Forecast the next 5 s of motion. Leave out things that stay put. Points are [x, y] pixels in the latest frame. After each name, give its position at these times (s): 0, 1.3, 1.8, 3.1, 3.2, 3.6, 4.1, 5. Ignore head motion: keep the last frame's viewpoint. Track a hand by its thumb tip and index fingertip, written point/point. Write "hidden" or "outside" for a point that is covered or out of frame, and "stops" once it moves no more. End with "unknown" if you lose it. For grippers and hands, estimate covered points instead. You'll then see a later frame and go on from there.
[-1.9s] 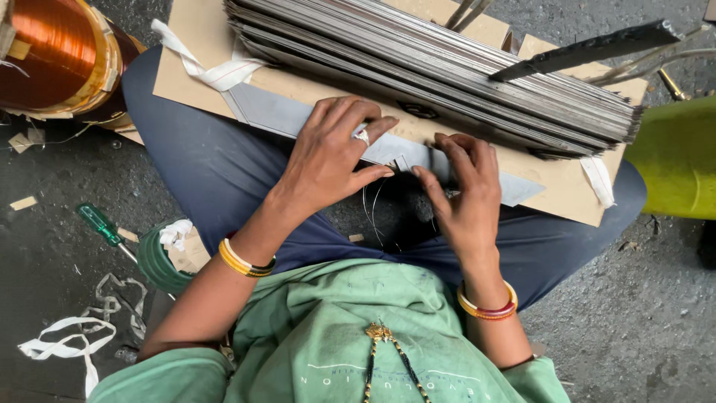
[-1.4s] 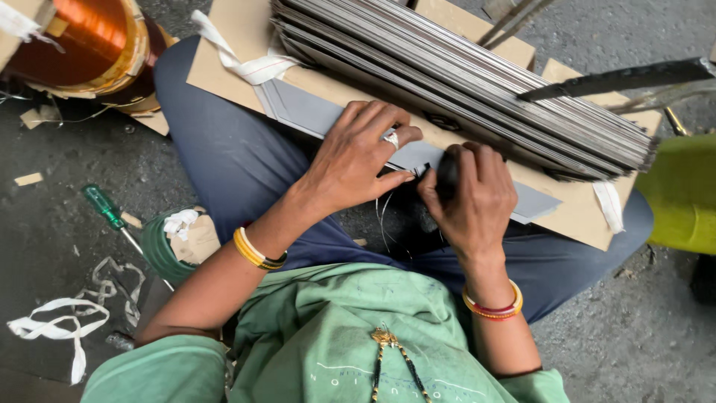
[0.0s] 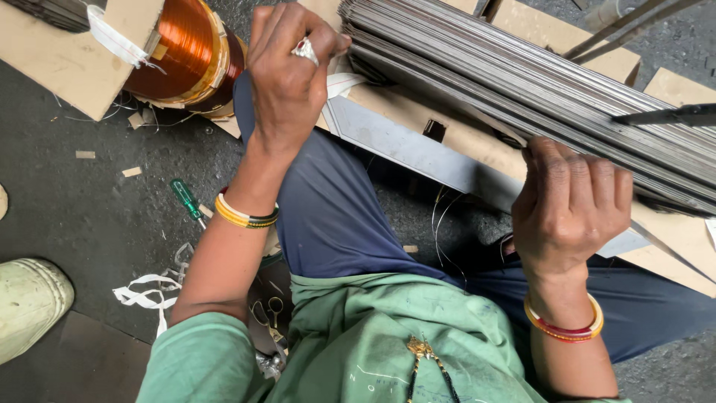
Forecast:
black-handled blade tool: [671, 116] [671, 116] [671, 116] [671, 116] [671, 116] [671, 116] [677, 130] [714, 210]
notched grey steel strip: [498, 128] [511, 128] [479, 124] [505, 135] [505, 135] [507, 135] [516, 140] [501, 152]
left hand: [336, 43]/[337, 44] [333, 43]/[335, 43] [349, 62]/[347, 66] [455, 104]/[446, 111] [458, 107]/[451, 116] [463, 107]/[445, 120] [445, 109]/[458, 107] [430, 128]/[450, 119]
right hand: [537, 147]/[538, 147] [559, 145]/[549, 135] [569, 165]/[572, 159] [571, 156]/[569, 167] [573, 159]/[571, 169] [574, 161]/[571, 176] [648, 157]/[700, 142] [643, 200]/[641, 208]

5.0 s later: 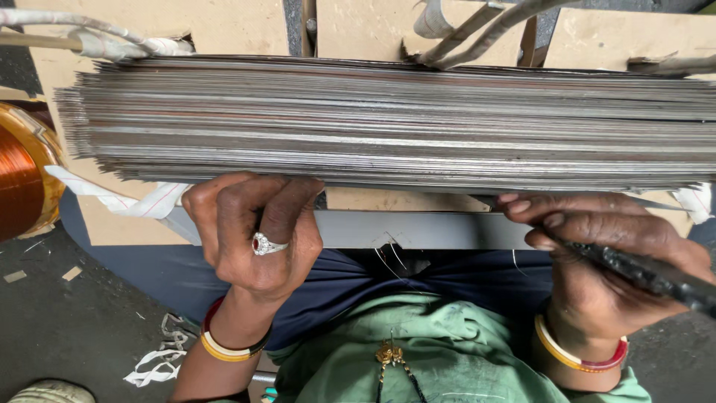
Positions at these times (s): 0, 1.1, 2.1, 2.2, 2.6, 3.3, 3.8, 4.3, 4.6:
black-handled blade tool: [632, 269] outside [601, 140] stops
notched grey steel strip: [388, 225] [388, 225] [393, 222] [394, 221] [394, 217] [399, 237] [445, 235] [452, 211] [403, 225]
left hand: [301, 186]/[312, 180] [307, 168]/[315, 180] [390, 237]/[381, 200] [390, 239]/[383, 200] [387, 239]/[379, 201] [379, 248]/[375, 232] [398, 229]/[403, 228] [403, 221]/[418, 219] [358, 246]/[362, 253]
right hand: [559, 223]/[562, 225] [713, 231]/outside [403, 243]/[422, 206] [406, 240]/[422, 203] [403, 235]/[418, 198] [407, 243]/[431, 230] [633, 231]/[657, 221] [695, 209]/outside [581, 222]/[641, 202]

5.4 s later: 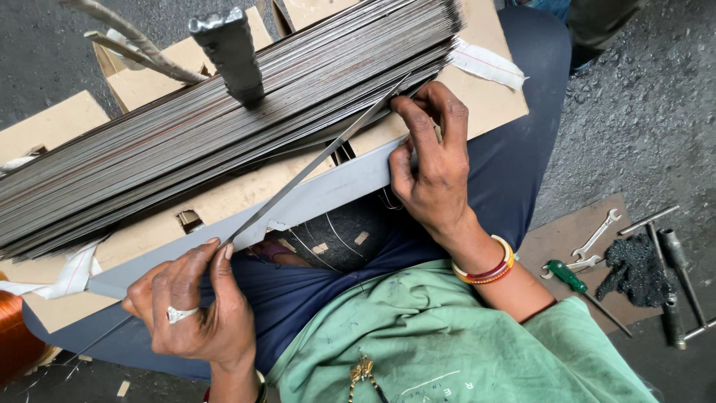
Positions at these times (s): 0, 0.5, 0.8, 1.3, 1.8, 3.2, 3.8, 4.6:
notched grey steel strip: [255, 217] [262, 217] [261, 222] [265, 197] [269, 184] [256, 159] [238, 165] [238, 162]
left hand: [225, 248]/[215, 250] [235, 247]/[224, 247] [236, 252]/[223, 249] [246, 219]/[235, 218] [253, 204]/[244, 198] [215, 172]/[209, 173] [179, 189]/[170, 187] [169, 192]/[162, 192]
right hand: [407, 143]/[399, 100] [412, 150]/[401, 100] [409, 149]/[403, 100] [458, 98]/[472, 80] [449, 72]/[476, 64] [464, 93]/[427, 76] [440, 107]/[401, 80] [423, 98]/[398, 95]

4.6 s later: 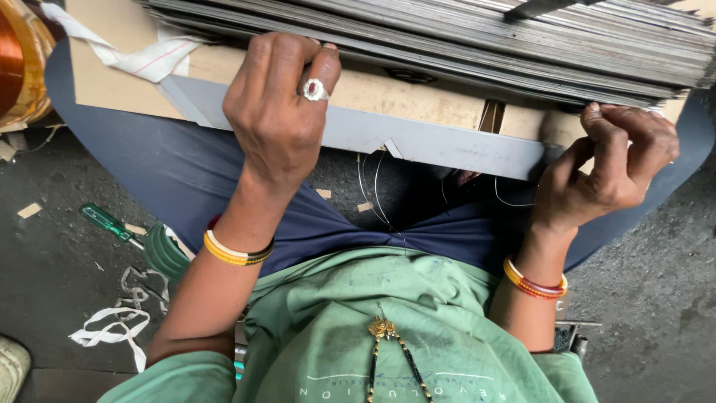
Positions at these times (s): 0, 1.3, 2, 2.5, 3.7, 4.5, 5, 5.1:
notched grey steel strip: [387, 132] [385, 124] [368, 128] [392, 119] [391, 83] [364, 66] [387, 73] [386, 71]
left hand: [322, 50]/[330, 46] [371, 149]/[356, 101] [216, 86]/[206, 66] [187, 68]/[142, 32] [172, 43]/[148, 19] [214, 26]/[194, 8] [212, 24]/[195, 35] [217, 25]/[195, 39]
right hand: [592, 127]/[584, 111] [397, 147]/[419, 116] [484, 156]/[478, 149] [475, 156]/[474, 142] [445, 123]/[443, 109] [433, 97]/[431, 79] [498, 103]/[499, 98] [497, 92]/[500, 96]

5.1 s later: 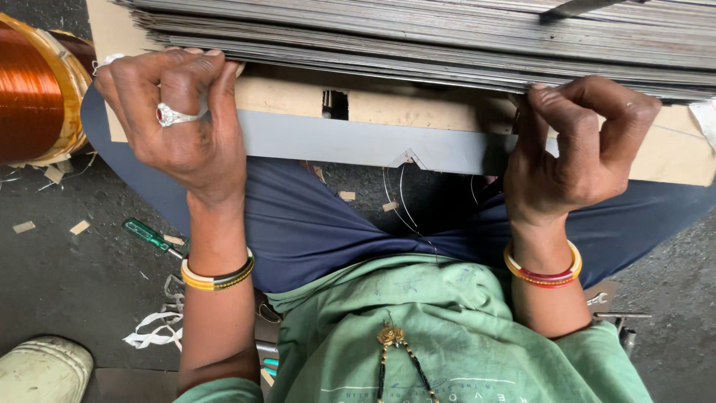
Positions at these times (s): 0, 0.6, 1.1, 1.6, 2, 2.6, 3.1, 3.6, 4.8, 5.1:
notched grey steel strip: [414, 79] [410, 71] [450, 73] [447, 77] [425, 79] [419, 79] hidden hidden hidden hidden
left hand: [240, 51]/[221, 69] [260, 48]/[231, 59] [415, 68]/[414, 80] [416, 64]/[415, 73] [313, 64]/[313, 64] [320, 66]/[323, 77] [403, 176]/[403, 118] [401, 168]/[397, 119] [404, 167]/[390, 110] [402, 163]/[390, 113]
right hand: [536, 90]/[541, 96] [536, 84]/[538, 98] [544, 77]/[553, 102] [536, 74]/[546, 94] [541, 96]/[534, 87] [539, 94]/[538, 103] [460, 168]/[486, 131] [444, 170]/[462, 122] [419, 162]/[440, 121] [420, 163]/[445, 124]

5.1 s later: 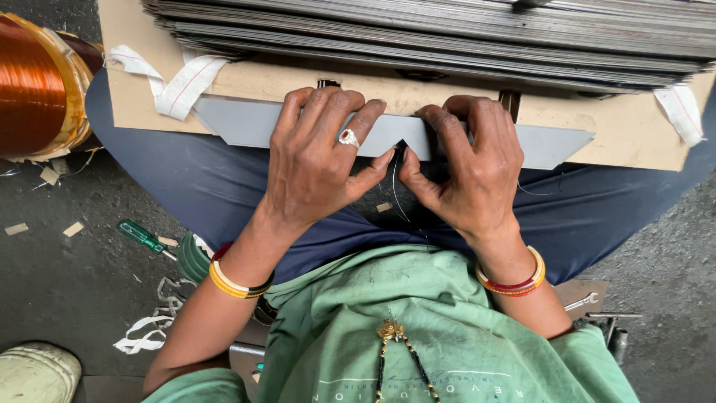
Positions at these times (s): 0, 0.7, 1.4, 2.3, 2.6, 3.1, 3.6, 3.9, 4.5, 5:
notched grey steel strip: [403, 130] [407, 128] [447, 95] [444, 108] [424, 91] [436, 90] [438, 85] [441, 89] [424, 72] [432, 62]
left hand: [390, 150]/[378, 100] [375, 137]/[389, 114] [402, 104]/[412, 76] [400, 120]/[414, 100] [384, 109]/[392, 84] [386, 104]/[389, 90] [401, 96]/[411, 74] [414, 95]/[425, 75] [403, 51]/[401, 59] [396, 58]/[402, 42]
right hand: [407, 149]/[429, 111] [470, 158]/[468, 112] [676, 117]/[684, 101] [670, 101]/[685, 97] [657, 94]/outside [612, 116]/[665, 120] [609, 114]/[654, 130] [620, 113]/[663, 125] [652, 114]/[646, 93] [646, 100]/[644, 82]

